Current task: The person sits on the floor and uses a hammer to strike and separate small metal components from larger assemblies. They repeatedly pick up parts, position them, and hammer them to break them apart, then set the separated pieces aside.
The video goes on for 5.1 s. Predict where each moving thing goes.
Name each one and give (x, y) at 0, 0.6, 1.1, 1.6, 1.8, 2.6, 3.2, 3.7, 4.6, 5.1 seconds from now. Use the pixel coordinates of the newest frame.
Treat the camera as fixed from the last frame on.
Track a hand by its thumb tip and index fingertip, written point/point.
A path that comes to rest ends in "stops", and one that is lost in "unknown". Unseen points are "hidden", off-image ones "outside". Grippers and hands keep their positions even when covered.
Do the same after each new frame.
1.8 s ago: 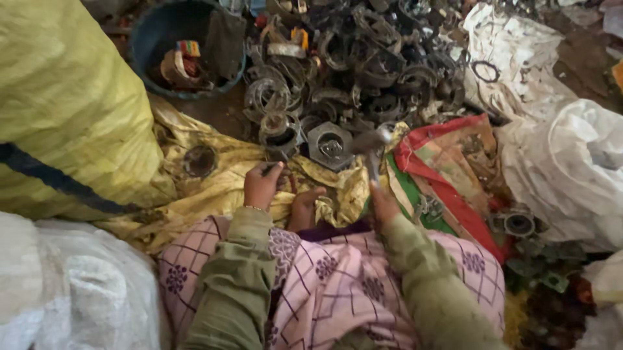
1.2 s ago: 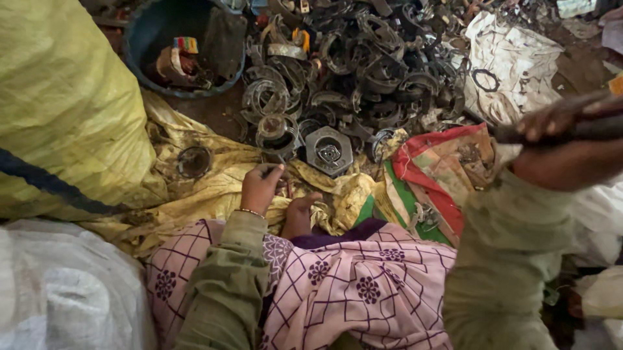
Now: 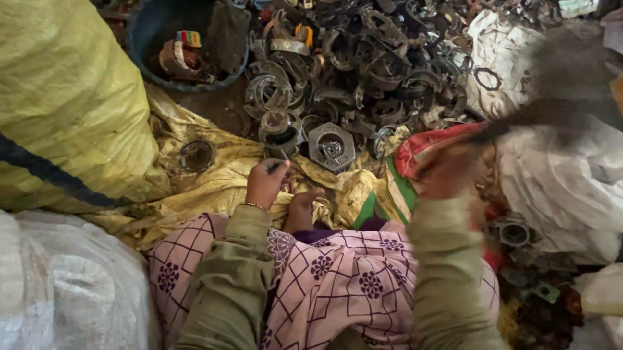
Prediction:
hammer: (531, 109) (376, 165) (370, 221) stops
small silver metal bearing housing: (332, 148) (332, 148) (332, 148) (353, 146) (357, 172) (340, 196) (338, 201) (335, 199) (326, 191) (330, 190)
short dark metal piece: (274, 167) (278, 169) (286, 170) (287, 171) (287, 172) (318, 191) (325, 199) (326, 199) (305, 183) hidden
left hand: (287, 163)/(288, 165) (290, 166)/(292, 169) (297, 169)/(294, 169) (299, 167)/(294, 169) (298, 172)/(296, 170) (332, 195)/(331, 189) (338, 205)/(335, 195) (337, 200)/(336, 195) (321, 178)/(323, 184) (327, 183)/(330, 188)
right hand: (442, 148)/(438, 144) (365, 195)/(360, 211) (338, 179)/(347, 176) (363, 151)/(357, 151) (360, 169)/(356, 170) (359, 191)/(340, 196) (353, 191)/(341, 198) (348, 196)/(338, 194) (343, 196)/(336, 190) (336, 203)/(334, 197)

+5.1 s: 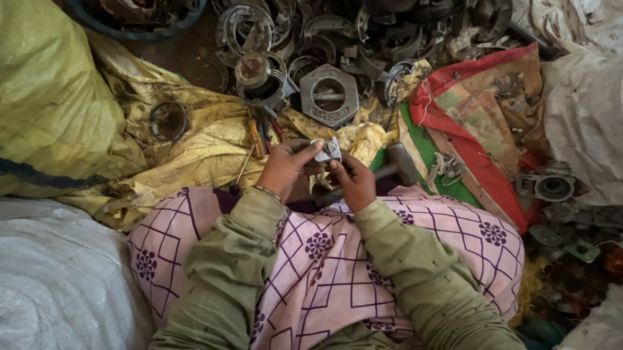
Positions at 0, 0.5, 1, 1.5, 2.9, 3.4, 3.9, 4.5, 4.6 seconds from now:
small silver metal bearing housing: (326, 150) (323, 149) (330, 153) (330, 158) (336, 162) (333, 162) (328, 169) (324, 174) (324, 174)
left hand: (317, 143)/(323, 148) (319, 150)/(322, 152) (330, 167)/(325, 147) (334, 165)/(318, 153) (322, 147)/(312, 149) (327, 152)/(320, 156) (330, 159)/(324, 169) (331, 162)/(316, 167) (332, 163)/(316, 168)
right hand: (334, 164)/(332, 157) (338, 159)/(334, 161) (349, 155)/(343, 164) (346, 156)/(338, 171) (360, 147)/(337, 165) (347, 154)/(335, 153) (337, 163)/(328, 169) (328, 183)/(327, 183) (327, 185)/(326, 184)

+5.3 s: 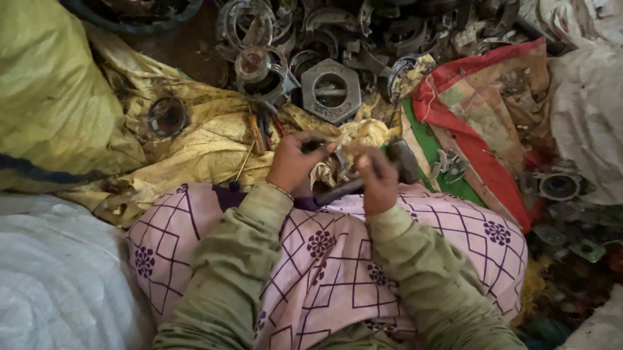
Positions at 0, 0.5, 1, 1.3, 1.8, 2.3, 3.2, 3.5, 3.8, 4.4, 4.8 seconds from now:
hammer: (391, 169) (391, 169) (391, 169) (391, 169) (391, 169) (391, 169) (391, 169) (391, 169) (391, 169) (356, 196) (370, 221)
small silver metal bearing housing: (333, 152) (327, 139) (326, 158) (333, 159) (332, 153) (334, 153) (336, 153) (348, 121) (339, 83) (334, 89) (334, 89)
short dark metal piece: (311, 146) hidden hidden hidden hidden hidden hidden (299, 132) (300, 127) (285, 127) (254, 124)
left hand: (333, 149)/(331, 145) (327, 145)/(326, 121) (314, 126)/(313, 146) (335, 145)/(330, 149) (334, 148)/(333, 143) (334, 151)/(334, 144) (320, 159)/(330, 142) (312, 135)/(310, 125) (310, 127)/(307, 123) (297, 124)/(294, 118) (266, 117)/(263, 113)
right hand: (362, 158)/(354, 152) (335, 164)/(328, 154) (337, 166)/(337, 159) (336, 166)/(334, 162) (338, 163)/(334, 157) (334, 163)/(329, 161) (353, 150)/(351, 144) (356, 124)/(360, 114) (347, 82)/(359, 71) (364, 167)/(353, 169) (376, 180)/(383, 187)

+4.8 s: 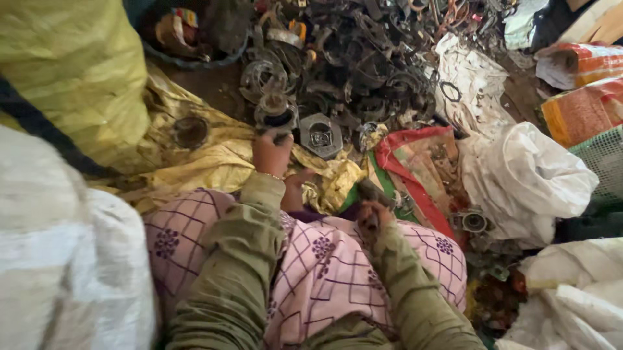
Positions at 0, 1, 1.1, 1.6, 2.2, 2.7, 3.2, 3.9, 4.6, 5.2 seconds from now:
hammer: (372, 204) (335, 146) (335, 147) (493, 96) (330, 155) (465, 115) (340, 138) (350, 191) (331, 194) (331, 194)
short dark metal piece: (279, 138) (269, 132) (266, 135) (268, 132) (271, 135) (274, 134) (280, 134) (284, 137) (295, 137) (297, 140)
left hand: (292, 133)/(287, 131) (282, 129)/(279, 129) (278, 129)/(277, 127) (279, 129)/(279, 130) (284, 129)/(281, 130) (286, 129)/(284, 130) (291, 131)/(290, 133) (296, 134)/(294, 137) (306, 133)/(302, 134) (309, 135)/(303, 139)
right hand: (362, 193)/(366, 200) (331, 171)/(340, 152) (326, 179)/(338, 169) (458, 133)/(442, 126) (332, 174)/(346, 179) (432, 144)/(422, 155) (332, 157)/(344, 161) (346, 211)/(352, 219) (327, 118)/(330, 110) (342, 120)/(351, 118)

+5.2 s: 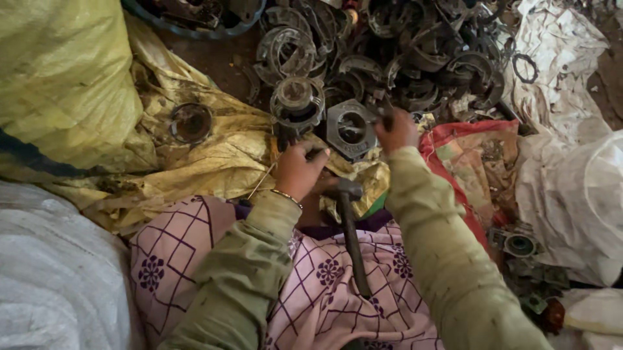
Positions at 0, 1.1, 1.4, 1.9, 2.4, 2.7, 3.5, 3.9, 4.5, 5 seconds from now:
short dark metal piece: (313, 154) (317, 157) (323, 155) stops
left hand: (329, 151)/(322, 151) (332, 153)/(325, 152) (335, 153)/(329, 152) (337, 154)/(331, 153) (338, 154)/(332, 155) (337, 155)/(333, 154) (336, 155)/(331, 154) (337, 161)/(331, 157) (337, 158)/(331, 156) (334, 156)/(330, 153)
right hand: (375, 121)/(387, 118) (356, 125)/(363, 118) (341, 119)/(362, 115) (344, 112)/(362, 112) (343, 112)/(362, 112) (386, 100)/(379, 103) (359, 110)/(370, 108) (447, 200)/(460, 207) (352, 140)/(357, 125) (397, 133)/(397, 125)

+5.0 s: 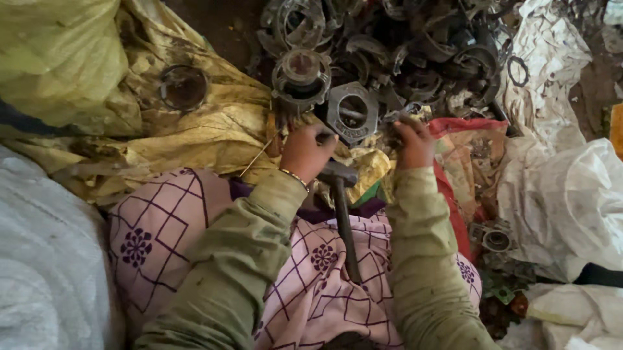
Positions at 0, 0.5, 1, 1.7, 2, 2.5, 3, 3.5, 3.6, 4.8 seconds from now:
short dark metal piece: (324, 137) (315, 132) (313, 135) (306, 123) (306, 121) (307, 123) (309, 125) hidden hidden (314, 125)
left hand: (336, 137)/(330, 134) (316, 109)/(317, 113) (318, 109)/(321, 124) (320, 114)/(320, 122) (321, 111)/(321, 124) (323, 113)/(325, 126) (326, 116)/(325, 129) (318, 106)/(320, 130) (311, 102)/(324, 127) (330, 120)/(329, 132)
right hand: (399, 121)/(399, 112) (348, 121)/(363, 121) (363, 110)/(374, 112) (400, 148)/(408, 142) (343, 119)/(354, 114) (356, 112)/(362, 111) (434, 179)/(450, 177) (346, 120)/(372, 109) (347, 119)/(374, 110) (330, 153)/(338, 138)

